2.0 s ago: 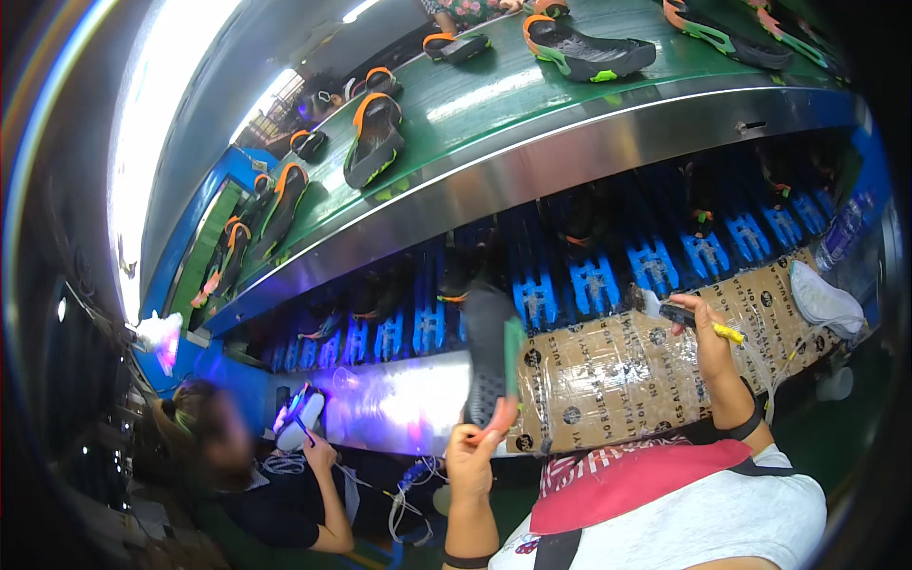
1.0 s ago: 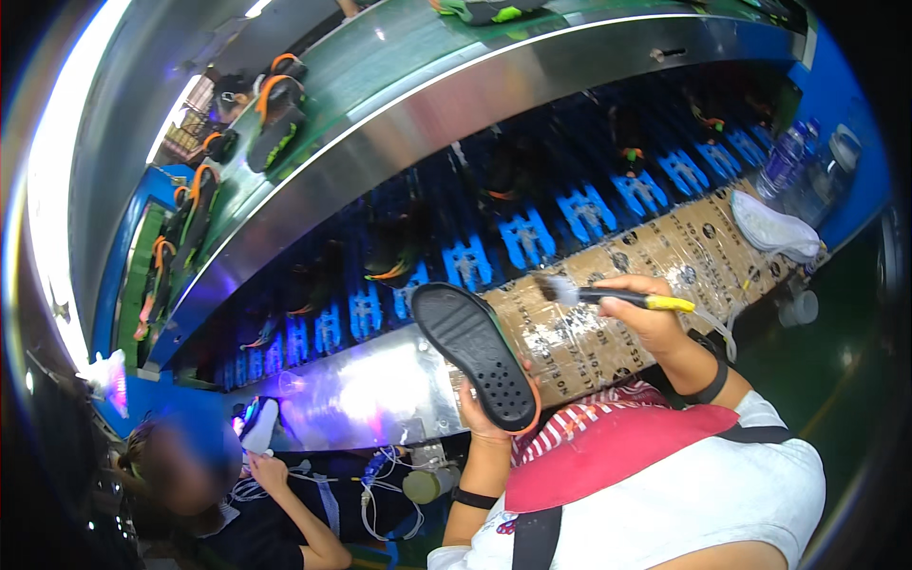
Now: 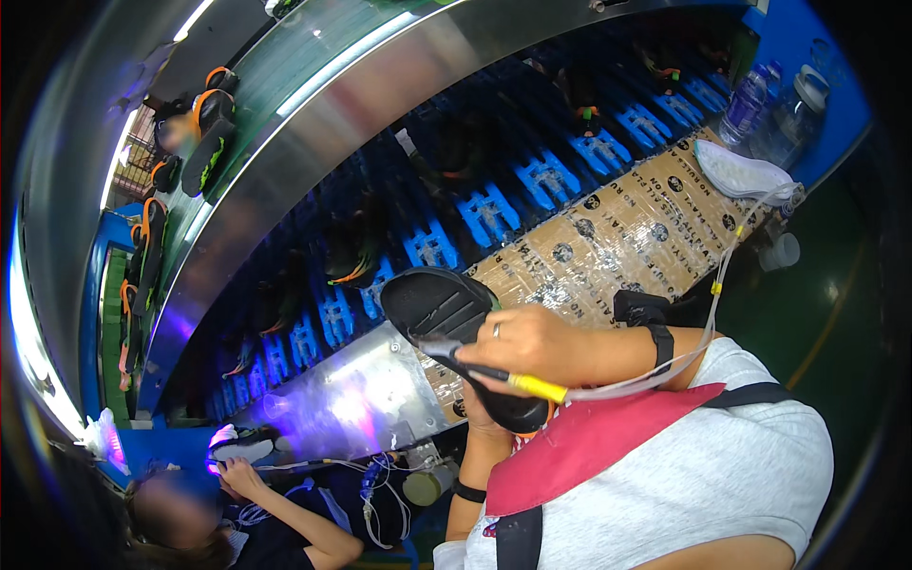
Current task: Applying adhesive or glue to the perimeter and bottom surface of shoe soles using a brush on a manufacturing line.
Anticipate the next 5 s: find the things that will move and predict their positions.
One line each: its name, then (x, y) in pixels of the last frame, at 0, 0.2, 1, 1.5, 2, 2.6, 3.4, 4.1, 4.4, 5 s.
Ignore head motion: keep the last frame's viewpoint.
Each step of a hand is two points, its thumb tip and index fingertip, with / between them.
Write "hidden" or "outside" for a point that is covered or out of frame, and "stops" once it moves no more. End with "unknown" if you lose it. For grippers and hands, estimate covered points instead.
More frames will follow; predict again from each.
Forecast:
black shoe sole with orange and green trim: (459, 335) (444, 341) (433, 344) (405, 345) (376, 364) (368, 355) (460, 347) (374, 336) (406, 370) (450, 365)
glue brush with black and yellow handle: (492, 370) (500, 393) (493, 364) (491, 411) (494, 413) (504, 436) (507, 431) (510, 387) (517, 357) (495, 337)
left hand: (461, 375)/(485, 335) (495, 378)/(493, 347) (433, 373)/(462, 340) (411, 381)/(446, 334) (382, 391)/(399, 345) (368, 400)/(400, 350) (423, 372)/(444, 353) (382, 365)/(395, 344) (367, 401)/(395, 359) (425, 404)/(458, 362)
right hand: (485, 374)/(472, 357) (491, 400)/(477, 387) (483, 370)/(471, 348) (486, 414)/(472, 399) (490, 440)/(467, 423) (500, 451)/(474, 443) (504, 433)/(481, 433) (507, 410)/(486, 399) (509, 375)/(491, 356) (476, 351)/(466, 332)

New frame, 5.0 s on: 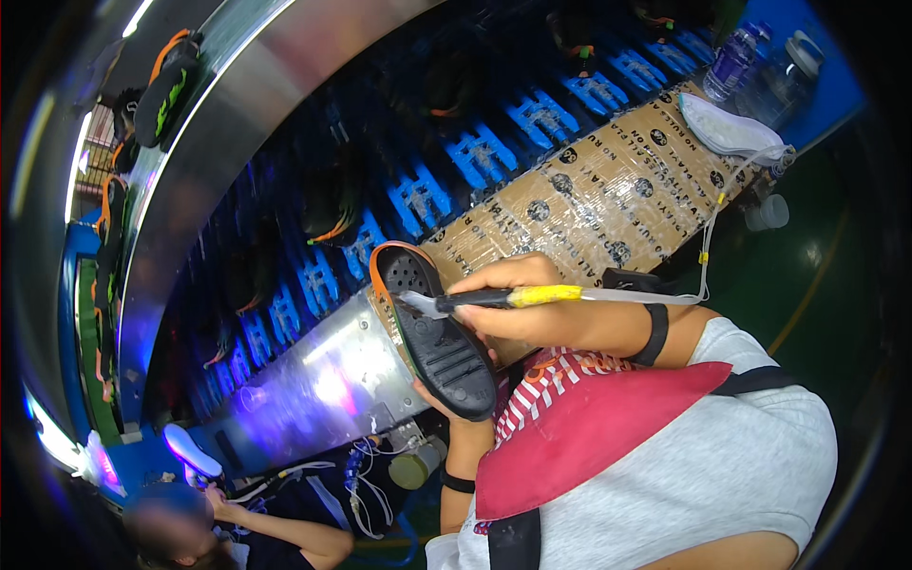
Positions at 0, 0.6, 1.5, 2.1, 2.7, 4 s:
black shoe sole with orange and green trim: (435, 335) (443, 327) (422, 308) (400, 306) (372, 314) (378, 307)
glue brush with black and yellow handle: (487, 298) (443, 295) (439, 324) (446, 359) (461, 370) (492, 404)
left hand: (411, 380)/(443, 330) (421, 378)/(462, 318) (409, 381)/(438, 322) (394, 375)/(417, 314) (371, 377)/(388, 301) (330, 373)/(378, 301)
right hand: (467, 316)/(453, 295) (431, 308)/(425, 288) (430, 336)/(421, 314) (441, 367)/(431, 349) (452, 391)/(431, 374) (487, 421)/(462, 418)

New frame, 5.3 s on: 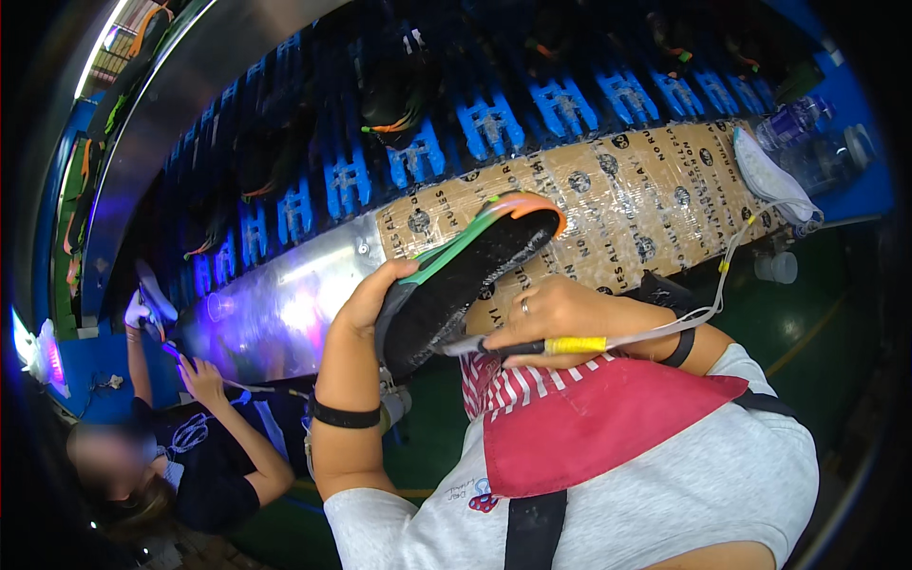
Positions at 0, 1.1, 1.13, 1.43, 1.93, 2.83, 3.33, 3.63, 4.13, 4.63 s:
black shoe sole with orange and green trim: (463, 278) (406, 276) (400, 275) (386, 274) (380, 274) (406, 253) stops
glue brush with black and yellow handle: (522, 346) (545, 237) (545, 235) (552, 228) (587, 171) (597, 204) stops
left hand: (417, 268)/(443, 268) (343, 334)/(350, 297) (339, 343)/(338, 305) (405, 322)/(328, 313) (396, 322)/(339, 312) (432, 315)/(373, 316) (439, 313)/(383, 313) stops
right hand: (516, 353)/(494, 343) (534, 252)/(524, 228) (537, 250)/(526, 225) (541, 242)/(533, 221) (597, 165)/(581, 162) (612, 194)/(592, 195) (621, 193)/(600, 198) (627, 191)/(605, 197) (628, 193)/(602, 189) (625, 198)/(597, 192)

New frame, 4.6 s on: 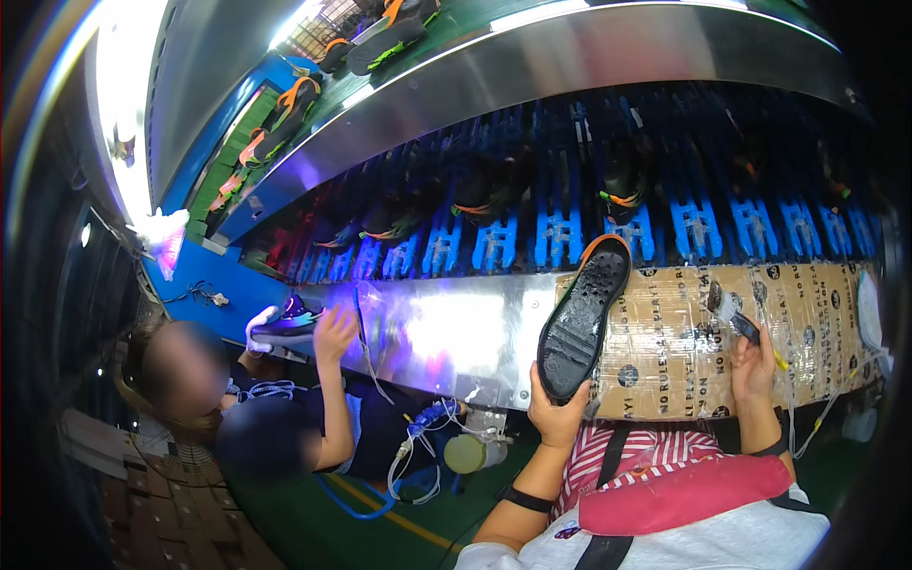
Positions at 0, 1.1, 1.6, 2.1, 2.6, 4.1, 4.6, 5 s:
black shoe sole with orange and green trim: (583, 319) (572, 320) (555, 326) stops
glue brush with black and yellow handle: (745, 328) (741, 331) (738, 329) (743, 327) (747, 337) (750, 320) (755, 374) (705, 423)
black shoe sole with peach and green trim: (254, 147) (254, 147) (254, 147) (254, 147) (258, 146) (634, 379) (638, 386) (633, 398)
left hand: (585, 383)/(536, 363) (566, 382)/(525, 366) (514, 379)/(472, 362) (259, 184)/(250, 185) (258, 164)/(239, 153) (572, 444)/(574, 439) (600, 394)/(646, 397) (606, 403)/(646, 403)
right hand: (766, 326)/(745, 315) (760, 327)/(741, 318) (757, 326)/(737, 318) (765, 321)/(742, 314) (771, 335)/(749, 328) (764, 323)/(747, 304) (747, 375)/(746, 352) (689, 428)/(696, 405)

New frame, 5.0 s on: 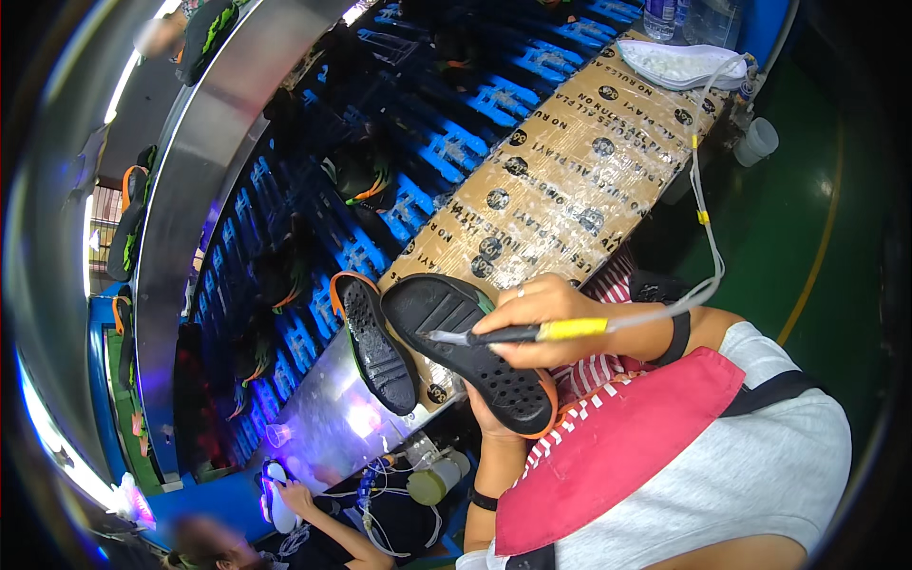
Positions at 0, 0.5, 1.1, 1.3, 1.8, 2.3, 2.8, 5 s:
glue brush with black and yellow handle: (513, 333) (491, 398) (490, 389) (505, 413) (496, 408) (501, 429) (509, 416) (516, 421)
black shoe sole with peach and green trim: (470, 351) (455, 347) (440, 354) (428, 359) (401, 366) (377, 385) (354, 400) (472, 360)
left hand: (458, 371)/(495, 340) (462, 385)/(493, 353) (444, 395)/(472, 358) (443, 399)/(478, 360) (412, 398)/(437, 354) (386, 410)/(399, 364) (373, 435)/(395, 374) (441, 373)/(460, 356)
right hand: (501, 351)/(483, 330) (485, 404)/(461, 391) (484, 396)/(464, 379) (495, 426)/(473, 416) (491, 422)/(470, 410) (498, 445)/(471, 438) (505, 444)/(477, 435) (517, 436)/(493, 432)

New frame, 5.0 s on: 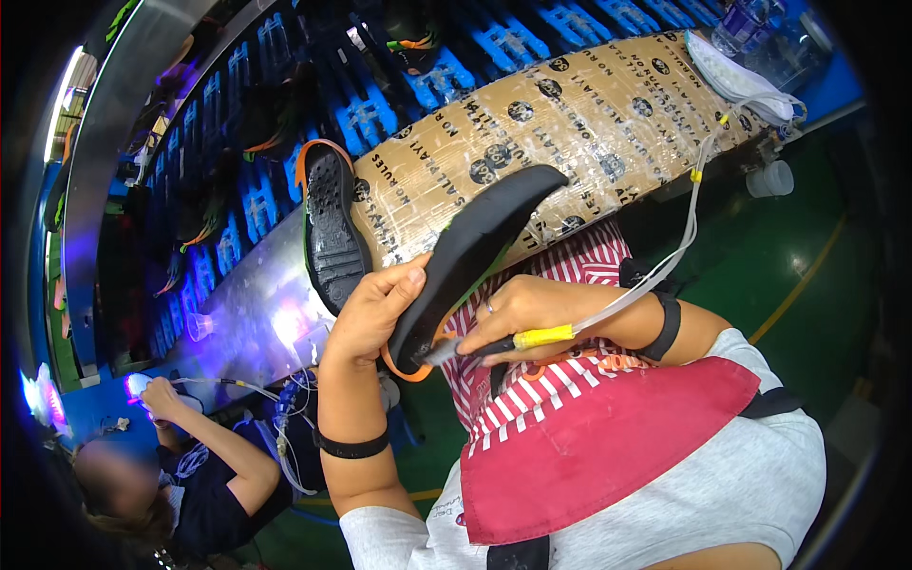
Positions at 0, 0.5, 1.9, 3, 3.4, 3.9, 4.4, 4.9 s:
glue brush with black and yellow handle: (496, 346) (540, 249) (466, 250) (463, 343) (484, 343) (501, 360) (530, 376) (521, 359)
black shoe sole with peach and green trim: (465, 259) (366, 267) (431, 268) (394, 231) (379, 235) (350, 237) (347, 225) (429, 215)
left hand: (418, 269)/(440, 258) (296, 313)/(333, 249) (403, 304)/(441, 254) (377, 305)/(420, 232) (364, 304)/(407, 224) (338, 311)/(376, 223) (298, 310)/(373, 215) (335, 264)/(397, 214)
right hand: (492, 366)/(467, 355) (527, 277)/(506, 246) (445, 258)/(439, 225) (460, 348)/(442, 327) (474, 358)/(451, 339) (489, 374)/(458, 357) (509, 384)/(478, 378) (514, 364)/(480, 354)

